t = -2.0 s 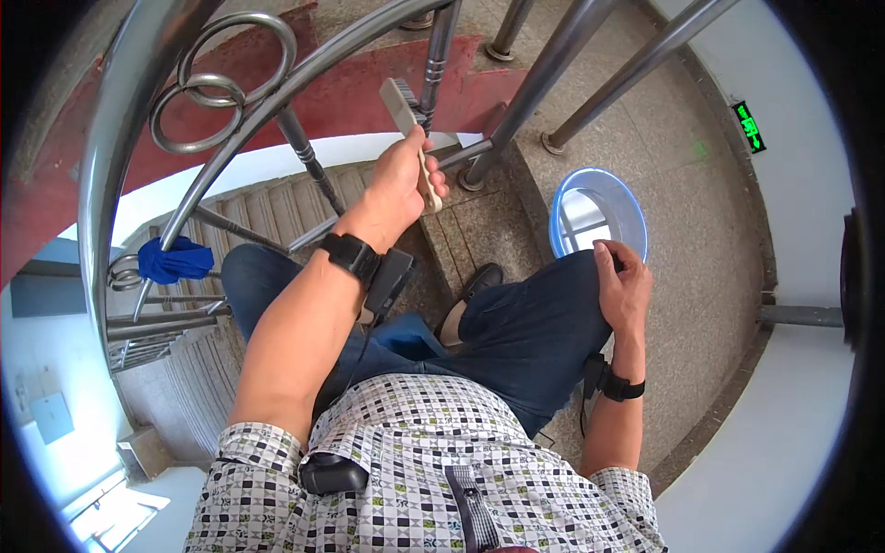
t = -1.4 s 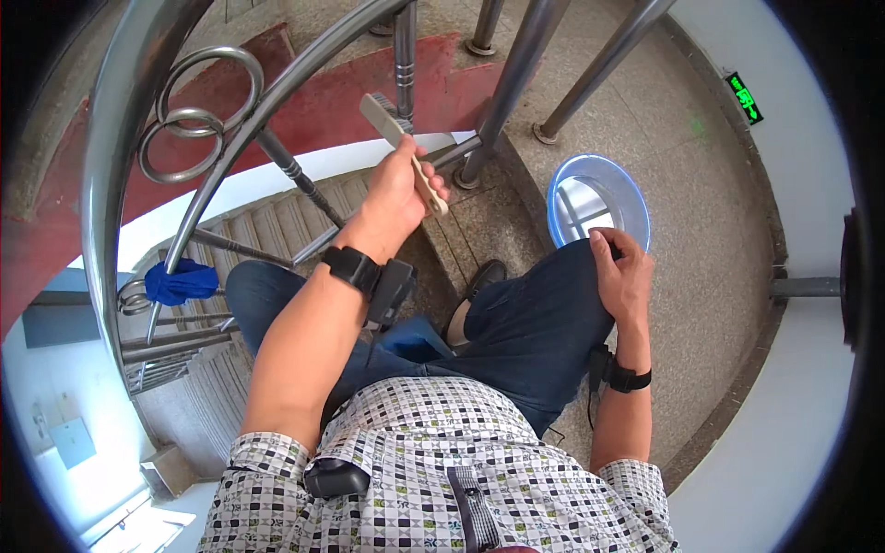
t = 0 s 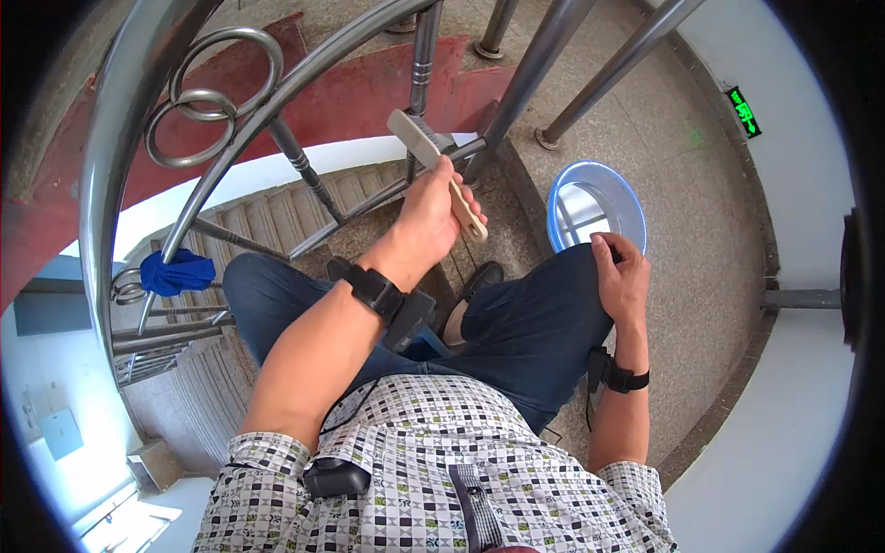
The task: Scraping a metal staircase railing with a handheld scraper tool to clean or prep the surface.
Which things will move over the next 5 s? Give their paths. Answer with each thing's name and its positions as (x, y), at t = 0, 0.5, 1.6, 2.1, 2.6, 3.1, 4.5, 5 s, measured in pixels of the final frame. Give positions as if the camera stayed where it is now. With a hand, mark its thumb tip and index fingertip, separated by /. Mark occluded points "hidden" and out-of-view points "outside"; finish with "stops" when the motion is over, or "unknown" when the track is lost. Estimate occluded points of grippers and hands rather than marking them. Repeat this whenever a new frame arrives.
beige scrub brush: (436, 166) (393, 167) (408, 133) (363, 150) (401, 134) (390, 136) (365, 140) (401, 127)
left hand: (441, 157)/(457, 177) (401, 163)/(413, 181) (401, 137)/(383, 146) (350, 155)/(335, 168) (393, 140)/(379, 150) (381, 141)/(368, 150) (355, 146)/(345, 152) (392, 130)/(376, 140)

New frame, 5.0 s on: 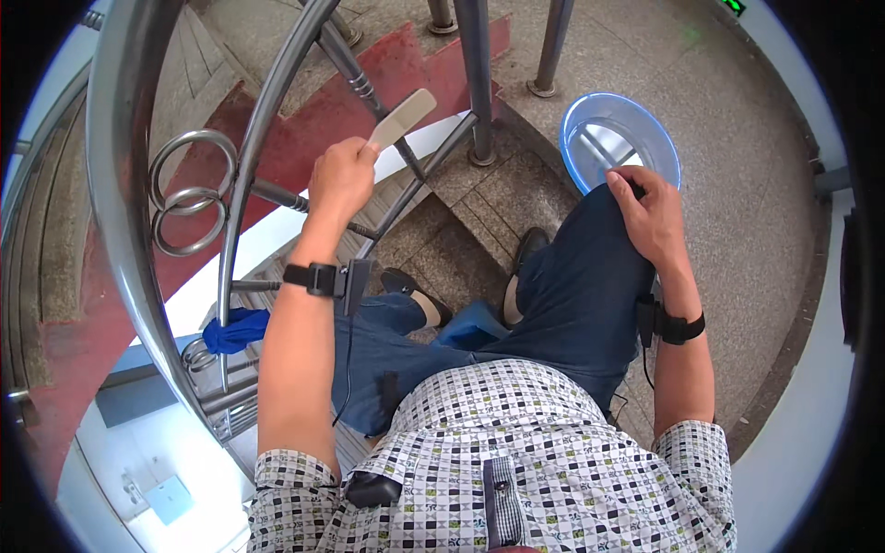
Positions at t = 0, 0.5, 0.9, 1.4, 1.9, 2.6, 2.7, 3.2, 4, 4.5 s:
beige scrub brush: (382, 137) (368, 148) (384, 143) (382, 146) (373, 172) (386, 150) (375, 165) (396, 141) (392, 144) (373, 157)
left hand: (374, 143)/(366, 157) (359, 159)/(353, 171) (378, 154)/(370, 166) (377, 159)/(371, 175) (365, 186)/(361, 201) (377, 161)/(374, 178) (367, 178)/(361, 195) (385, 151)/(378, 161) (379, 151)/(371, 161) (362, 165)/(357, 175)
right hand: (613, 176)/(617, 174) (613, 174)/(617, 173) (616, 178)/(618, 178) (620, 203)/(621, 179) (621, 222)/(638, 184) stops

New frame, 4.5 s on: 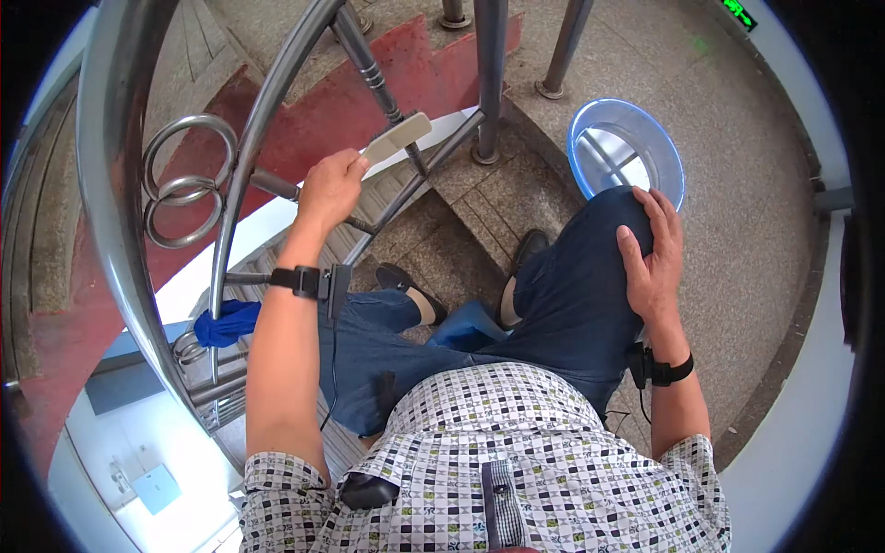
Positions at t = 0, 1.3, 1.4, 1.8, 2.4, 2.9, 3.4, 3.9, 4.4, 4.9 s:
beige scrub brush: (375, 151) (689, 116) (640, 162) (625, 178) (658, 152) (471, 104) (469, 119) (419, 137) (441, 121) (432, 127)
left hand: (364, 159)/(358, 169) (270, 82)/(263, 29) unknown
right hand: (624, 231)/(640, 193) (685, 112)/(677, 127) (642, 164)/(645, 184) (623, 186)/(632, 191) (657, 162)/(663, 157) (505, 114)/(495, 94) (489, 122)/(490, 111) (438, 136)/(444, 130) (465, 120)/(470, 115) (453, 127)/(458, 123)

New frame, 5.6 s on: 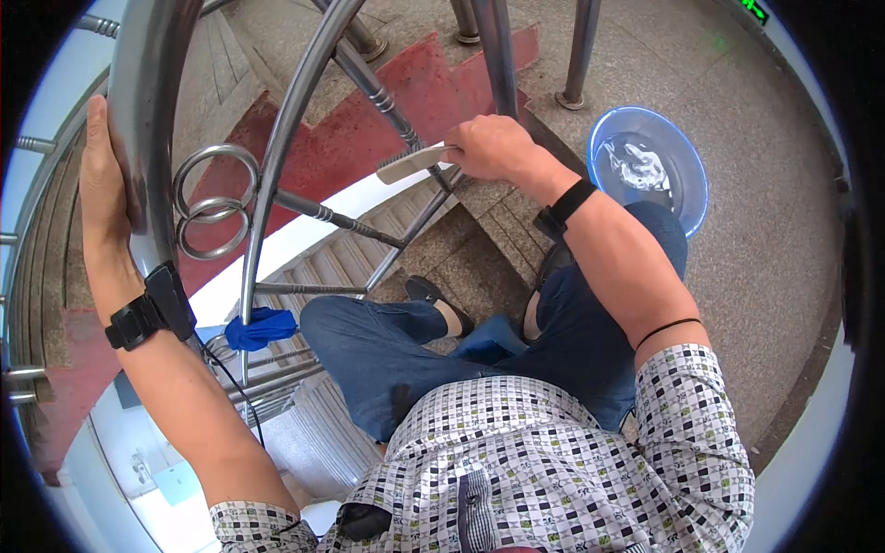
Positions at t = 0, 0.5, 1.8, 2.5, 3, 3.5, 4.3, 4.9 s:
beige scrub brush: (431, 155) (439, 146) (448, 135) (445, 142) (419, 150) (455, 125) (437, 131) (457, 125)
right hand: (450, 155)/(458, 152) (459, 145)/(474, 140) (470, 129)/(489, 126) (467, 141)/(479, 135) (440, 142)/(454, 138) (474, 116)/(490, 109) (456, 124)/(467, 114) (477, 118)/(489, 112)

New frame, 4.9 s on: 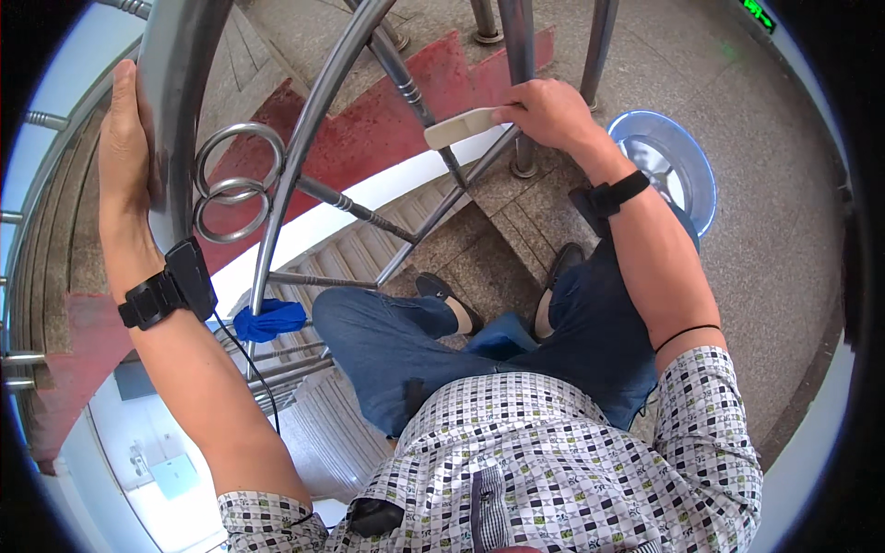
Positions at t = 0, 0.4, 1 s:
beige scrub brush: (478, 120) (441, 136) (469, 138)
right hand: (498, 115)/(509, 109) (459, 129)/(473, 125) (489, 131)/(502, 127)

